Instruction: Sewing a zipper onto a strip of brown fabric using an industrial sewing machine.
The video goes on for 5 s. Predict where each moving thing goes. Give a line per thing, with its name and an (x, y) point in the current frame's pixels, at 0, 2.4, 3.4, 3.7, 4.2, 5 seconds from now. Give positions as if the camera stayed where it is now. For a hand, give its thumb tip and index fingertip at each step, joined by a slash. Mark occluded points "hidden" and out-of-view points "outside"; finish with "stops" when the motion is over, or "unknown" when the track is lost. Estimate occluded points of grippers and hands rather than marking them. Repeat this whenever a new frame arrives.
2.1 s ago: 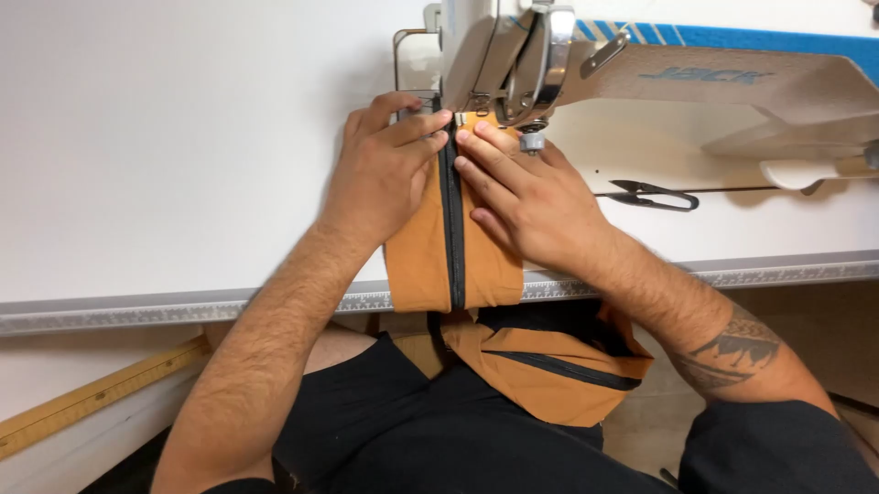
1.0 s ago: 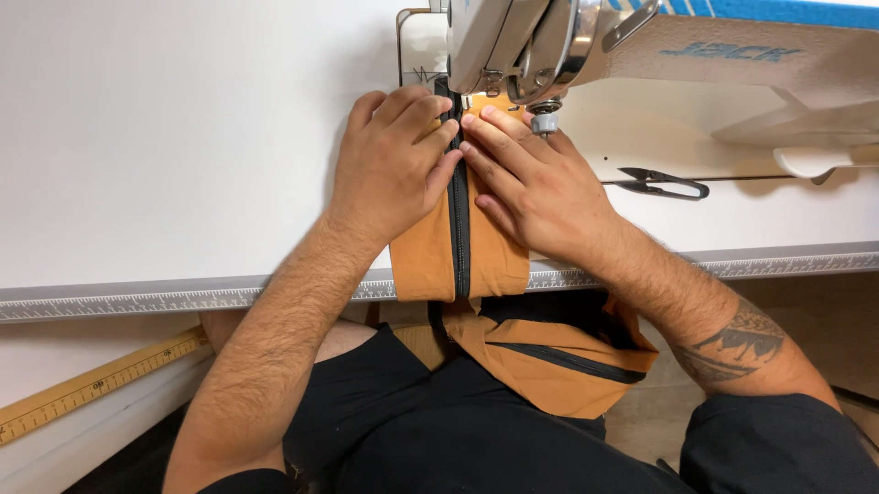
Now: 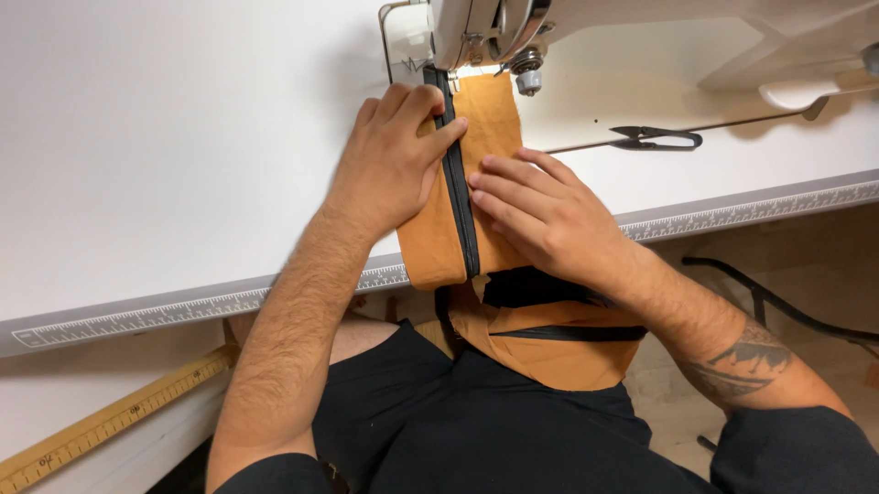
brown fabric strip with black zipper: (466, 231) (462, 234) (472, 200) (473, 201) (472, 206) (477, 210)
white reverse-stitch lever: (795, 93) (795, 93) (780, 74) (779, 80) (768, 87) (793, 83)
left hand: (438, 151)/(457, 123) (436, 154)/(459, 126) (435, 141)/(466, 103) (437, 133)/(466, 102) (442, 146)/(466, 112) (444, 132)/(463, 91)
right hand: (493, 214)/(482, 192) outside/(857, 129) (728, 125)/(784, 72) (731, 125)/(770, 84) (732, 126)/(756, 102) (653, 168)/(649, 154)

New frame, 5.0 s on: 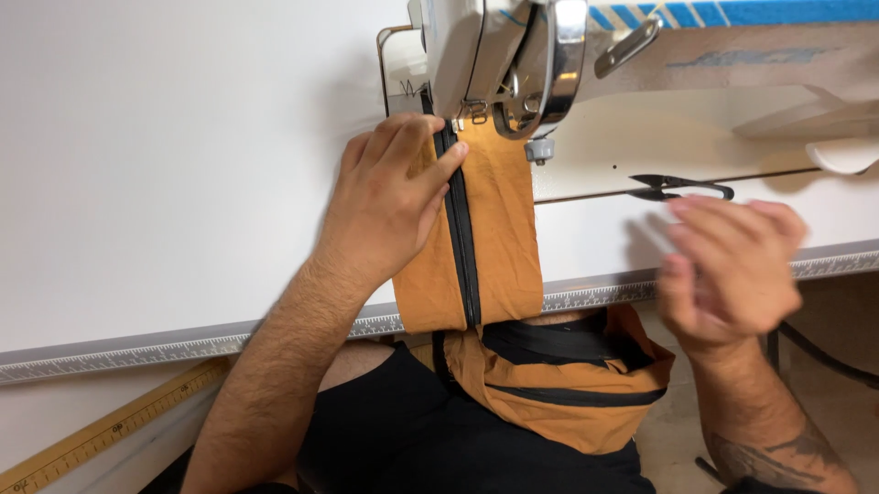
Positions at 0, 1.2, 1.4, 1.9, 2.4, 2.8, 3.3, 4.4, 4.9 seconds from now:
brown fabric strip with black zipper: (467, 274) (461, 270) (460, 271) (458, 260) (458, 266) (457, 274) (459, 275) (454, 251) (456, 267)
left hand: (435, 183)/(456, 145) (458, 223)/(439, 169) (455, 213)/(436, 161) (455, 188)/(433, 135) (453, 218)/(437, 163) (459, 263)/(440, 190) (459, 258)/(439, 186) (450, 188)/(432, 116) (458, 260)/(439, 207)
right hand: (667, 252)/(665, 232) (474, 246)/(465, 206) (471, 245)/(464, 201) (473, 226)/(461, 172) (485, 263)/(479, 227) (473, 289)/(469, 256) (475, 286)/(469, 248) (473, 223)/(467, 172) (491, 323)/(487, 290)

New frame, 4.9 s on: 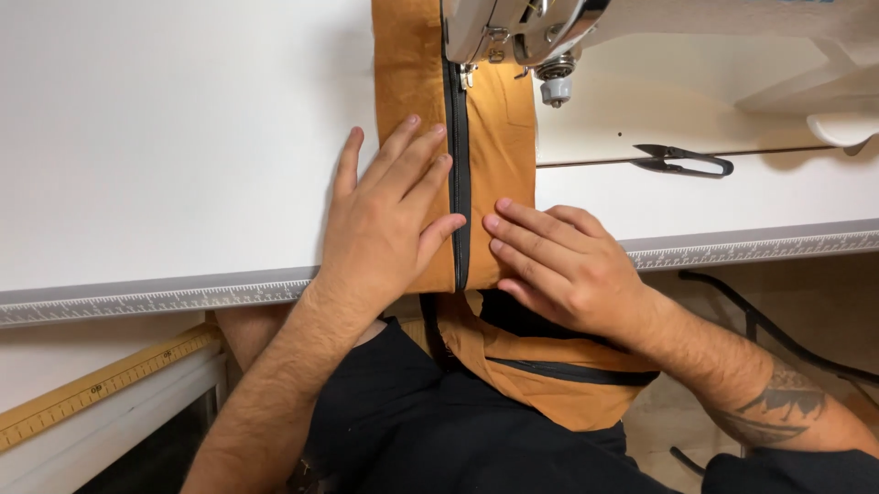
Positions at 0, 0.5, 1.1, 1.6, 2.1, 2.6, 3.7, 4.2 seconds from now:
brown fabric strip with black zipper: (461, 220) (463, 209) (460, 210) (460, 207) stops
left hand: (463, 216)/(446, 158) (463, 220)/(450, 160) (458, 216)/(446, 155) (458, 190)/(445, 128) (457, 158)/(442, 95) (468, 220)/(449, 149) (461, 219)/(444, 136) (459, 186)/(442, 104)
right hand: (495, 277)/(492, 243) (473, 259)/(481, 199) (465, 249)/(473, 191) (471, 224)/(474, 167) (473, 196)/(472, 130) (478, 273)/(482, 206) (478, 275)/(478, 186) (479, 245)/(477, 153)

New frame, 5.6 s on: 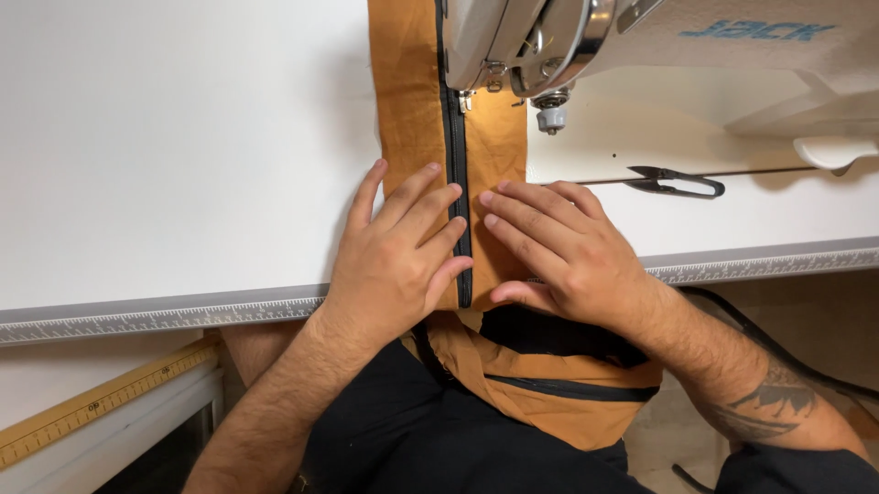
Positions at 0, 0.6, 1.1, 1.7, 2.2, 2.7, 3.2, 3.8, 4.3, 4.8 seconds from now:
left hand: (472, 257)/(460, 224) (477, 262)/(454, 199) (474, 248)/(453, 183) (470, 217)/(452, 143) (465, 256)/(452, 191) (467, 259)/(456, 199) (466, 258)/(455, 197) (465, 255)/(454, 193) (464, 237)/(453, 172) (462, 214)/(452, 150)
right hand: (483, 300)/(489, 221) (479, 290)/(476, 203) (485, 271)/(477, 184) (486, 241)/(480, 150) (482, 283)/(487, 239) (474, 262)/(478, 200) (476, 261)/(478, 194) (480, 259)/(476, 192) (484, 240)/(476, 171) (484, 222)/(478, 147)

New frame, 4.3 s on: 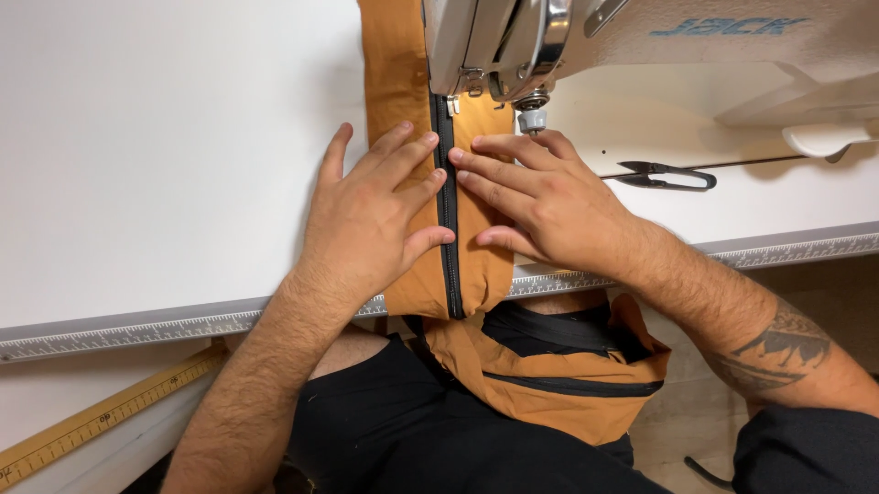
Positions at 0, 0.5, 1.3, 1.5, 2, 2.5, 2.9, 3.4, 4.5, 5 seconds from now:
brown fabric strip with black zipper: (448, 213) (444, 205) (453, 221) (454, 241) (460, 247) (460, 241) (454, 225) (450, 218) (443, 215) (443, 208)
left hand: (454, 237)/(440, 174) (450, 214)/(438, 151) (443, 348)/(443, 351) (434, 390)/(444, 382) (428, 397)/(429, 392) (435, 341)/(411, 324) (464, 212)/(439, 154) (464, 233)/(431, 144) (451, 203)/(429, 106) (458, 228)/(437, 131)
right hand: (472, 239)/(461, 171) (471, 221)/(463, 147) (480, 336)/(486, 334) (507, 365)/(511, 357) (546, 368)/(522, 353) (549, 340)/(551, 324) (470, 274)/(469, 190) (472, 272)/(464, 191) (466, 243)/(463, 157) (476, 250)/(462, 189)

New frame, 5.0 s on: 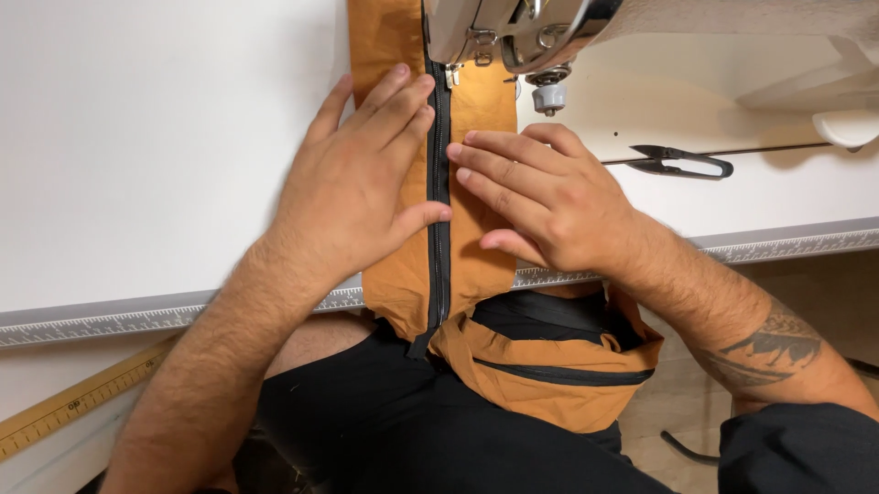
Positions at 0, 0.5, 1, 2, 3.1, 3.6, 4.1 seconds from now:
left hand: (454, 215)/(433, 102) (452, 231)/(431, 120) (452, 219)/(431, 102) (462, 202)/(432, 93) (462, 212)/(433, 108) (459, 178)/(428, 72) (463, 226)/(430, 118)
right hand: (475, 242)/(462, 172) (471, 248)/(461, 182) (471, 228)/(462, 164) (467, 220)/(470, 157) (467, 218)/(469, 151) (466, 208)/(471, 123) (466, 245)/(460, 174)

